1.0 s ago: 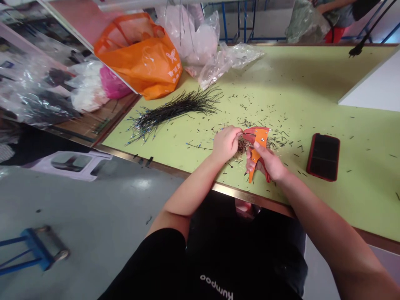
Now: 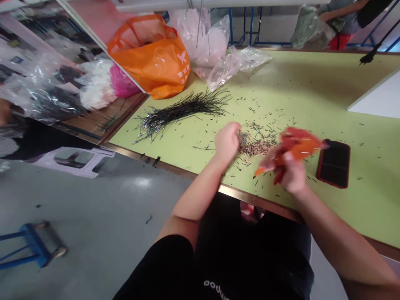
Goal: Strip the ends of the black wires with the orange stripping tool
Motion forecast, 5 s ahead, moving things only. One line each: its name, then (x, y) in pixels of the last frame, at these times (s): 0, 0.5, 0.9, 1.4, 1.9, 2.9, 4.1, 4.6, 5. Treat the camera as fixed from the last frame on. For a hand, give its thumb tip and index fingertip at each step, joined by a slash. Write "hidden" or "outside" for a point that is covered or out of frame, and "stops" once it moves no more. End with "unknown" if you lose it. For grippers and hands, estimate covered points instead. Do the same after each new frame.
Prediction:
orange wire stripping tool: (292, 152) (277, 148) (274, 149) (273, 150) (273, 150) (271, 149) (258, 145) (268, 144) (270, 144)
single black wire: (224, 144) (234, 140) (235, 141) (234, 142) (232, 142) (232, 143) (228, 146) (230, 140) (229, 139)
left hand: (231, 125)/(237, 127) (242, 131)/(247, 133) (244, 133)/(249, 134) (245, 134)/(250, 135) (244, 133)/(249, 135) (240, 136)/(247, 134) (251, 130)/(253, 133) (244, 129)/(247, 135) (243, 129)/(246, 134)
right hand: (300, 150)/(282, 160) (280, 142)/(262, 153) (277, 144)/(261, 154) (272, 145)/(261, 155) (268, 147)/(261, 156) (265, 146)/(261, 156) (252, 160)/(245, 160) (267, 153)/(256, 165) (267, 151)/(259, 164)

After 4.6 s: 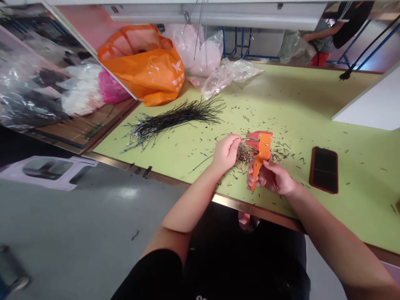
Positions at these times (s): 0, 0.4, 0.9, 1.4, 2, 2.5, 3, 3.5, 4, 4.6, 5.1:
orange wire stripping tool: (263, 152) (265, 152) (264, 151) (271, 154) (352, 163) (272, 150) (269, 152) (270, 151) (268, 150) (267, 151) (260, 153)
single black wire: (225, 148) (224, 148) (223, 147) (227, 147) (226, 143) (226, 141) (226, 140) (227, 140) (228, 142) (224, 143) (224, 146)
right hand: (262, 161)/(252, 173) (263, 159)/(255, 172) (261, 158)/(256, 173) (267, 165)/(259, 178) (351, 162)/(315, 179) (281, 161)/(258, 171) (272, 162)/(259, 175) (271, 158)/(261, 174) (266, 156)/(263, 174) (275, 156)/(259, 173) (266, 159)/(255, 176)

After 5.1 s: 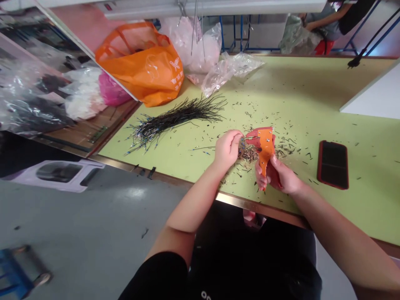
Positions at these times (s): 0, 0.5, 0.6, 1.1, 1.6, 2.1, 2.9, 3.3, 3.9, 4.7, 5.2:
orange wire stripping tool: (265, 150) (267, 148) (266, 148) (273, 153) (288, 141) (274, 146) (279, 145) (277, 143) (277, 143) (271, 143) (271, 143)
single black wire: (227, 144) (226, 145) (226, 145) (227, 145) (221, 138) (227, 141) (232, 157) stops
left hand: (239, 134)/(243, 138) (243, 137)/(245, 141) (240, 138)/(244, 141) (236, 140)/(246, 138) (227, 128)/(231, 128) (238, 133)/(241, 133) (254, 146)/(256, 147) (256, 151)/(256, 159) (255, 152)/(251, 162) (257, 151)/(252, 161) (259, 147)/(250, 159)
right hand: (272, 156)/(260, 173) (266, 156)/(265, 173) (264, 157)/(264, 174) (285, 177)/(262, 181) (300, 150)/(273, 161) (282, 159)/(260, 167) (275, 156)/(260, 159) (277, 153)/(259, 156) (280, 154)/(255, 160) (270, 152)/(265, 168) (276, 150)/(260, 162)

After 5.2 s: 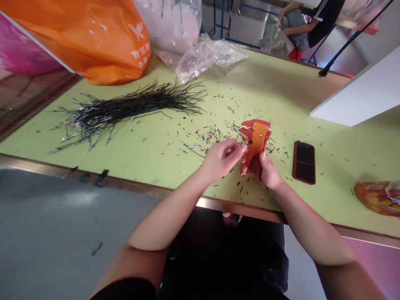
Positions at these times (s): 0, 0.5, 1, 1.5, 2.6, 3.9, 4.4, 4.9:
orange wire stripping tool: (257, 142) (257, 143) (255, 144) (258, 142) (261, 140) (266, 139) (262, 141) (260, 142)
left hand: (245, 147)/(234, 159) (248, 140)/(232, 153) (252, 143)/(233, 157) (244, 139)/(231, 153) (252, 152)/(240, 159) (245, 145)/(245, 150) (247, 150)/(238, 162) (250, 153)/(241, 164)
right hand: (262, 151)/(244, 162) (274, 153)/(242, 162) (260, 153)/(245, 164) (264, 150)/(249, 166) (272, 144)/(248, 160) (282, 142)/(249, 156) (278, 148)/(244, 163) (269, 148)/(244, 163)

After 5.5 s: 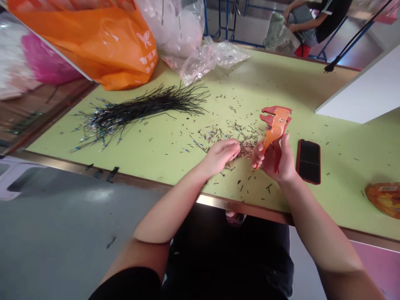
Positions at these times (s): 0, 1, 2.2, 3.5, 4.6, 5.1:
orange wire stripping tool: (275, 131) (255, 151) (250, 149) (266, 144) (264, 149) (261, 149)
single black wire: (219, 154) (213, 149) (209, 144) (210, 143) (220, 137) (218, 138)
left hand: (242, 144)/(230, 159) (235, 144)/(221, 155) (232, 133)/(221, 147) (225, 135)/(227, 146) (226, 133)/(225, 146) (224, 131)/(223, 144)
right hand: (289, 131)/(262, 151) (270, 154)/(252, 178) (250, 156)/(248, 175) (264, 160)/(244, 162) (272, 163)/(251, 176) (266, 161)/(254, 176)

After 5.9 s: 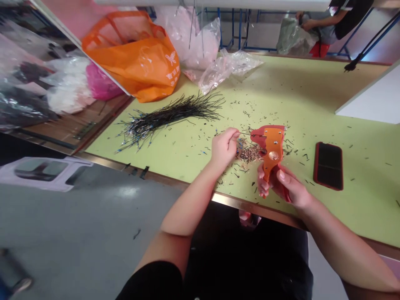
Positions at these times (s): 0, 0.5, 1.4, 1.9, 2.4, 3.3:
orange wire stripping tool: (272, 152) (279, 152) (281, 146) (284, 146) (280, 149) (270, 156)
single black wire: (227, 141) (229, 130) (229, 126) (231, 128) (230, 128) (237, 141)
left hand: (238, 132)/(239, 139) (230, 126)/(233, 132) (224, 126)/(227, 131) (227, 128)/(230, 132) (227, 126)/(229, 133) (232, 140)/(244, 141)
right hand: (279, 172)/(264, 179) (277, 178)/(264, 166) (278, 168)/(264, 156) (282, 165)/(269, 160) (277, 164)/(267, 164) (269, 176)/(259, 176)

